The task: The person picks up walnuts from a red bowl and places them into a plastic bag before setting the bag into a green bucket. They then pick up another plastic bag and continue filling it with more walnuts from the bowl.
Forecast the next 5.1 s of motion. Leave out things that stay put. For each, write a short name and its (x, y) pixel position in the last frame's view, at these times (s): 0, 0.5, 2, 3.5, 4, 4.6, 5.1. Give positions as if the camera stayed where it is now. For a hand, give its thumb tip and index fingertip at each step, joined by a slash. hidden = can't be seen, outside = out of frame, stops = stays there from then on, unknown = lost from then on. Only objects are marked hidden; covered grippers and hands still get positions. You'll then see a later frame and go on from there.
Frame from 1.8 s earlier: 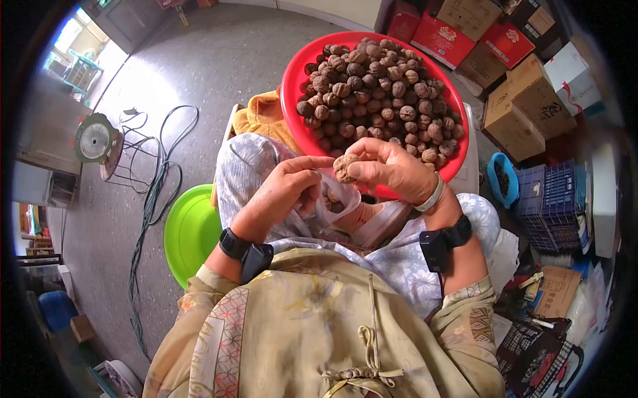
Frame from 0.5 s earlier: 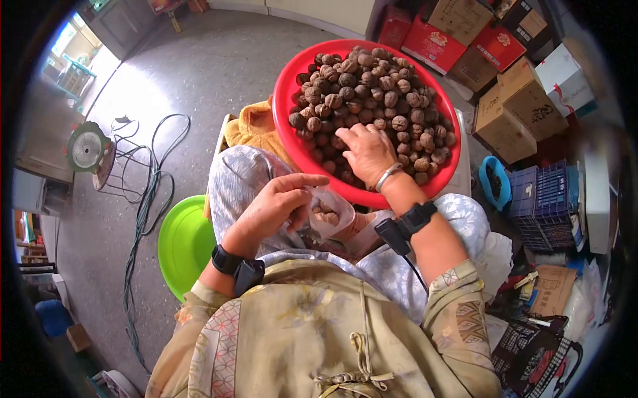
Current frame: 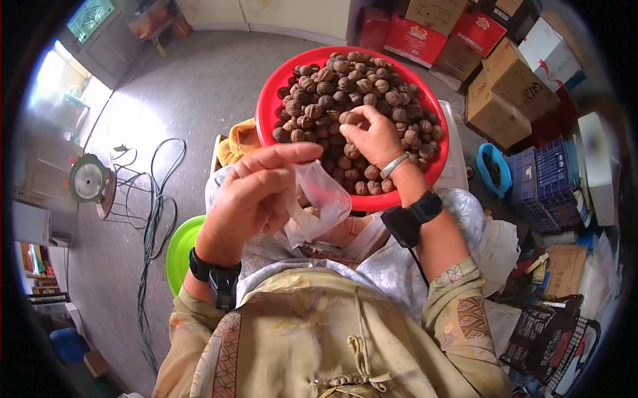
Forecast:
small clear plastic bag: (316, 204) (340, 146) (343, 149) (340, 148) (331, 146) (335, 151) (342, 153)
brown walnut: (349, 119) (389, 112) hidden hidden hidden hidden hidden
left hand: (284, 174)/(310, 151) (315, 132)/(323, 113) (325, 122)/(328, 130) (321, 119)/(329, 123) (309, 119)/(317, 123) (318, 124)/(327, 126) (327, 123)/(334, 125)
right hand: (344, 128)/(349, 116) (382, 117)/(388, 110) (393, 110)/(398, 110) (415, 120)/(422, 115) (407, 135)/(410, 126) (390, 135)/(396, 132) (361, 137)/(369, 119)

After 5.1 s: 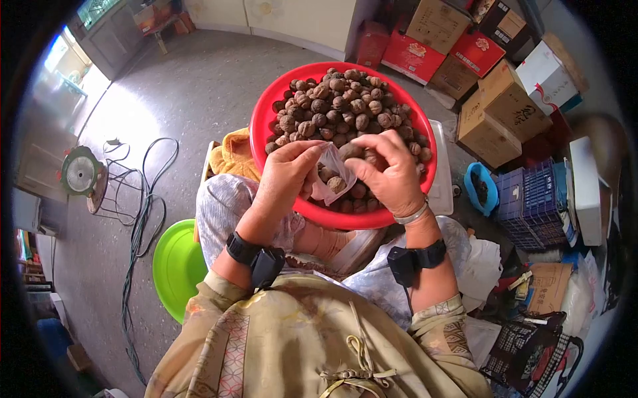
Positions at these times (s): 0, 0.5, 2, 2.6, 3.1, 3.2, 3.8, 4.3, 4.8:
small clear plastic bag: (331, 176) (329, 175) (327, 176) (330, 173) (326, 171) (328, 171) (319, 175) (313, 174) (313, 174)
brown walnut: hidden hidden (362, 138) (360, 152) hidden hidden hidden hidden hidden
left hand: (319, 147)/(326, 148) (315, 147)/(322, 147) (312, 148)/(321, 149) (316, 143)/(323, 144) (315, 142)/(323, 144) (313, 141)/(321, 143) (293, 143)/(298, 145) (287, 143)/(291, 144) (287, 145)/(290, 145)
right hand: (351, 163)/(360, 146) (352, 164)/(358, 142) (360, 152)/(371, 136) (355, 158)/(363, 140) (348, 164)/(354, 162) (350, 163)/(356, 163) (372, 137)/(375, 141) (344, 168)/(341, 163) (347, 159)/(352, 152)

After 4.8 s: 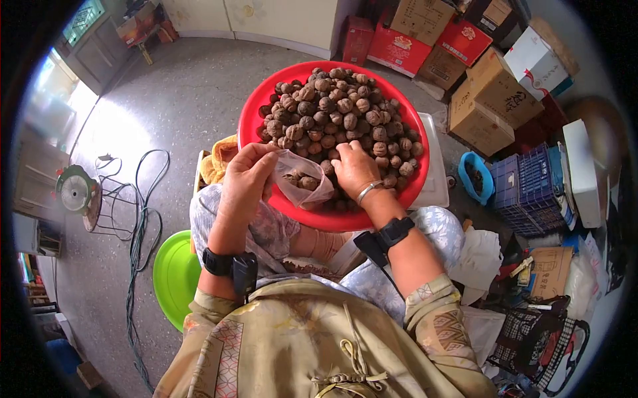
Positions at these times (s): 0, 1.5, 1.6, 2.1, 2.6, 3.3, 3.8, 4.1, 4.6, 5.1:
brown walnut: hidden (335, 142) (335, 138) (345, 151) hidden hidden hidden hidden hidden hidden
left hand: (273, 152)/(277, 152) (287, 152)/(288, 157) (288, 151)/(289, 156) (291, 149)/(293, 154) (293, 148)/(293, 153) (291, 151)/(290, 157) (296, 147)/(298, 151) (291, 147)/(295, 150) (285, 148)/(290, 152) (293, 143)/(296, 145)
right hand: (337, 161)/(342, 153) (335, 152)/(342, 131) (333, 151)/(342, 127) (339, 162)/(336, 139) (321, 166)/(328, 138) (359, 186)/(360, 180) (312, 178)/(317, 150) (327, 169)/(338, 167) (335, 161)/(339, 164) (320, 197)/(337, 189)

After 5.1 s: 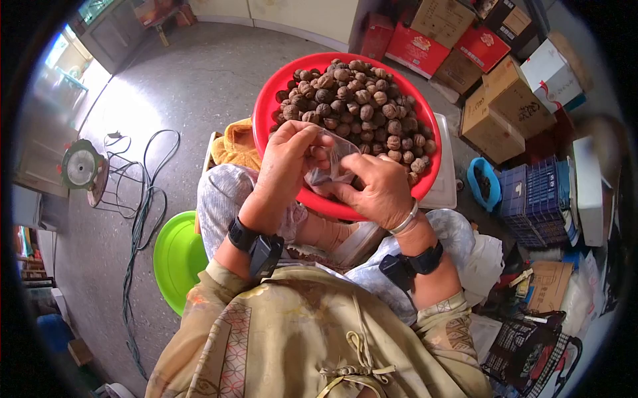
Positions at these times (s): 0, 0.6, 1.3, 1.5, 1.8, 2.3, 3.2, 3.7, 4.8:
small clear plastic bag: (330, 165) (330, 161) (340, 161) (340, 161) (337, 171) (338, 170) (337, 164) (342, 160) (345, 170)
left hand: (312, 125)/(314, 128) (303, 135)/(304, 125) (319, 151)/(316, 145) (317, 154)/(314, 150) (319, 152)/(313, 152) (321, 151)/(316, 151) (321, 145)/(318, 144) (324, 148)/(320, 146) (315, 147)/(314, 141)
right hand: (335, 181)/(352, 174) (358, 168)/(367, 164) (376, 160)/(377, 150) (371, 152)/(374, 143) (367, 165)/(370, 163) (357, 176)/(360, 170) (361, 165)/(364, 149) (367, 169)/(375, 164) (379, 153)/(378, 150)

